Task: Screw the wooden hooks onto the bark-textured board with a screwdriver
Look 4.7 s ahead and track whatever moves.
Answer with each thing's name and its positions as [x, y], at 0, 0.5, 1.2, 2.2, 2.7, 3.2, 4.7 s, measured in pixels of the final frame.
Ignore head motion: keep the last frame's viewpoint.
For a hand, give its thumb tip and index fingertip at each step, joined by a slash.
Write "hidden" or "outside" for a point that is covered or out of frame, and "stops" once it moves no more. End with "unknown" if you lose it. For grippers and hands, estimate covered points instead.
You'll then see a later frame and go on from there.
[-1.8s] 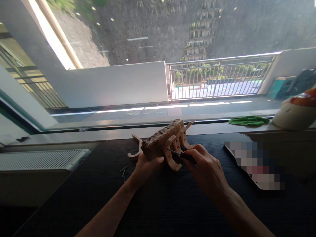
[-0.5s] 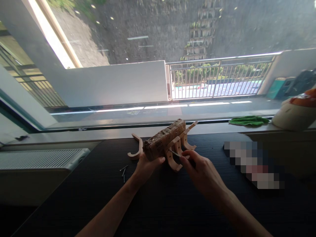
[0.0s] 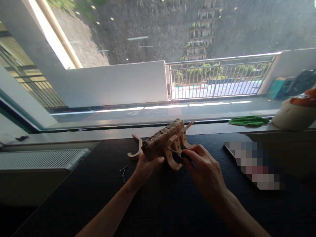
right hand: [188, 158]/[183, 153] [184, 164]/[185, 155] [186, 158]/[184, 165] [185, 159]/[181, 160] [188, 161]/[182, 156] [182, 162]/[180, 161] [187, 160]/[183, 154]

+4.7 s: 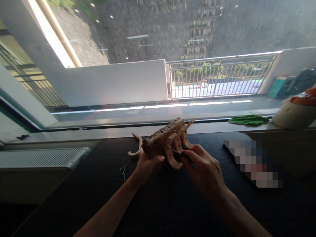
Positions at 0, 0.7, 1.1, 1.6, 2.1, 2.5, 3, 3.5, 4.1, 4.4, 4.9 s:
bark-textured board with wooden hooks: [165, 139] [166, 139] [167, 140] [165, 144] [167, 146] [167, 146] [164, 145] [165, 146] [167, 149] [175, 160] [171, 163]
black-handled screwdriver: [184, 155] [183, 156] [184, 160] [181, 161] [178, 165] [178, 165] [178, 164] [182, 152] [180, 150] [169, 136] [152, 135]
left hand: [164, 157]/[164, 146] [165, 157]/[164, 147] [165, 157]/[165, 148] [160, 153]/[163, 148] [161, 155]/[162, 152] [161, 155]/[164, 149] [159, 154]/[161, 148] [159, 155]/[161, 146] [162, 155]/[164, 148] [162, 155]/[165, 150] [161, 145]/[163, 144]
right hand: [187, 158]/[183, 153] [189, 159]/[181, 154] [185, 157]/[183, 167] [175, 168]/[175, 156] [176, 171]/[175, 165] [178, 171]/[177, 166] [177, 170]/[177, 157] [189, 159]/[182, 149] [189, 158]/[180, 149] [171, 139]/[171, 144] [154, 136]/[154, 135]

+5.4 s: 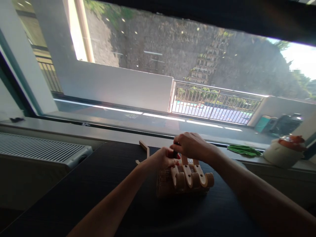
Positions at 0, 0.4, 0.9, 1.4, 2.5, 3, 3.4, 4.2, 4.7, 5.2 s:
left hand: [180, 162]/[182, 163] [181, 162]/[184, 162] [182, 162]/[183, 163] [181, 158]/[183, 160] [181, 163]/[175, 168] [181, 163]/[178, 167] stops
right hand: [174, 146]/[178, 149] [177, 148]/[180, 148] [182, 147]/[177, 146] [178, 147]/[179, 146] [182, 148]/[178, 147] [182, 147]/[179, 147] [182, 148]/[177, 146] [179, 149]/[178, 145] stops

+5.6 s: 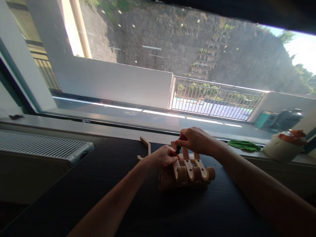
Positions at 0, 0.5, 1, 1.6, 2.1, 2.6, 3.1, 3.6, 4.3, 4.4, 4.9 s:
left hand: [180, 160]/[181, 162] [181, 158]/[177, 164] [182, 159]/[177, 165] [174, 156]/[176, 157] [183, 157]/[178, 161] stops
right hand: [177, 142]/[185, 143] [178, 141]/[184, 143] [178, 143]/[185, 143] [180, 144]/[185, 144] [181, 145]/[178, 143] [182, 143]/[178, 141] [182, 140]/[178, 140] [183, 141]/[179, 141] [181, 139]/[182, 142] stops

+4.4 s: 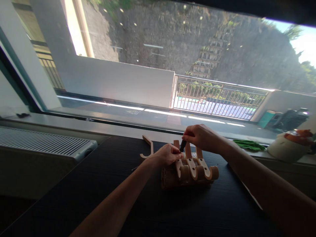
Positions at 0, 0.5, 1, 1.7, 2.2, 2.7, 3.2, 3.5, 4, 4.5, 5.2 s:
bark-textured board with wooden hooks: [187, 172] [187, 172] [187, 172] [185, 174] [187, 173] [190, 173] [190, 173] [190, 173] [190, 173] [190, 173] [182, 178]
black-handled screwdriver: [183, 144] [183, 145] [182, 146] [195, 161] [197, 174] [207, 167] [228, 166] [225, 166] [225, 166] [235, 166] [218, 165]
left hand: [185, 156]/[182, 162] [185, 156]/[181, 162] [184, 157]/[182, 162] [175, 167]/[177, 155] [176, 168]/[178, 155] [171, 152]/[171, 147] [133, 167]/[133, 167] [135, 171]/[135, 170] [135, 170]/[134, 171] [180, 151]/[182, 152] [178, 163]/[181, 165]
right hand: [184, 137]/[186, 140] [184, 138]/[187, 140] [183, 139]/[186, 141] [191, 163]/[188, 161] [193, 179]/[190, 180] [200, 168]/[191, 160] [232, 153]/[223, 153] [230, 153]/[222, 154] [231, 154]/[222, 155] [232, 156]/[228, 154] [212, 162]/[211, 152]

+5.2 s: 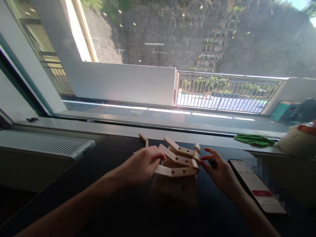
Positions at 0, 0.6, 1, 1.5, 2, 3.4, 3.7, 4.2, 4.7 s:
bark-textured board with wooden hooks: [176, 176] [177, 183] [175, 189] [175, 194] [174, 195] stops
black-handled screwdriver: [212, 163] [208, 172] [197, 162] [196, 164] [197, 168] [197, 169] [199, 166] [199, 167] [205, 169]
left hand: [163, 162]/[169, 164] [157, 155]/[160, 155] [172, 158]/[174, 160] [171, 154]/[175, 156] [172, 158]/[175, 164] [170, 152]/[175, 156] [174, 158]/[180, 159] [184, 171]/[185, 180] [188, 176]/[192, 183]
right hand: [204, 160]/[205, 148] [203, 181]/[198, 171] [189, 165]/[187, 152] [189, 167]/[187, 159] [191, 170]/[189, 164] [191, 170]/[190, 165] [191, 167]/[187, 155] [194, 166]/[189, 160] [203, 173]/[195, 158]

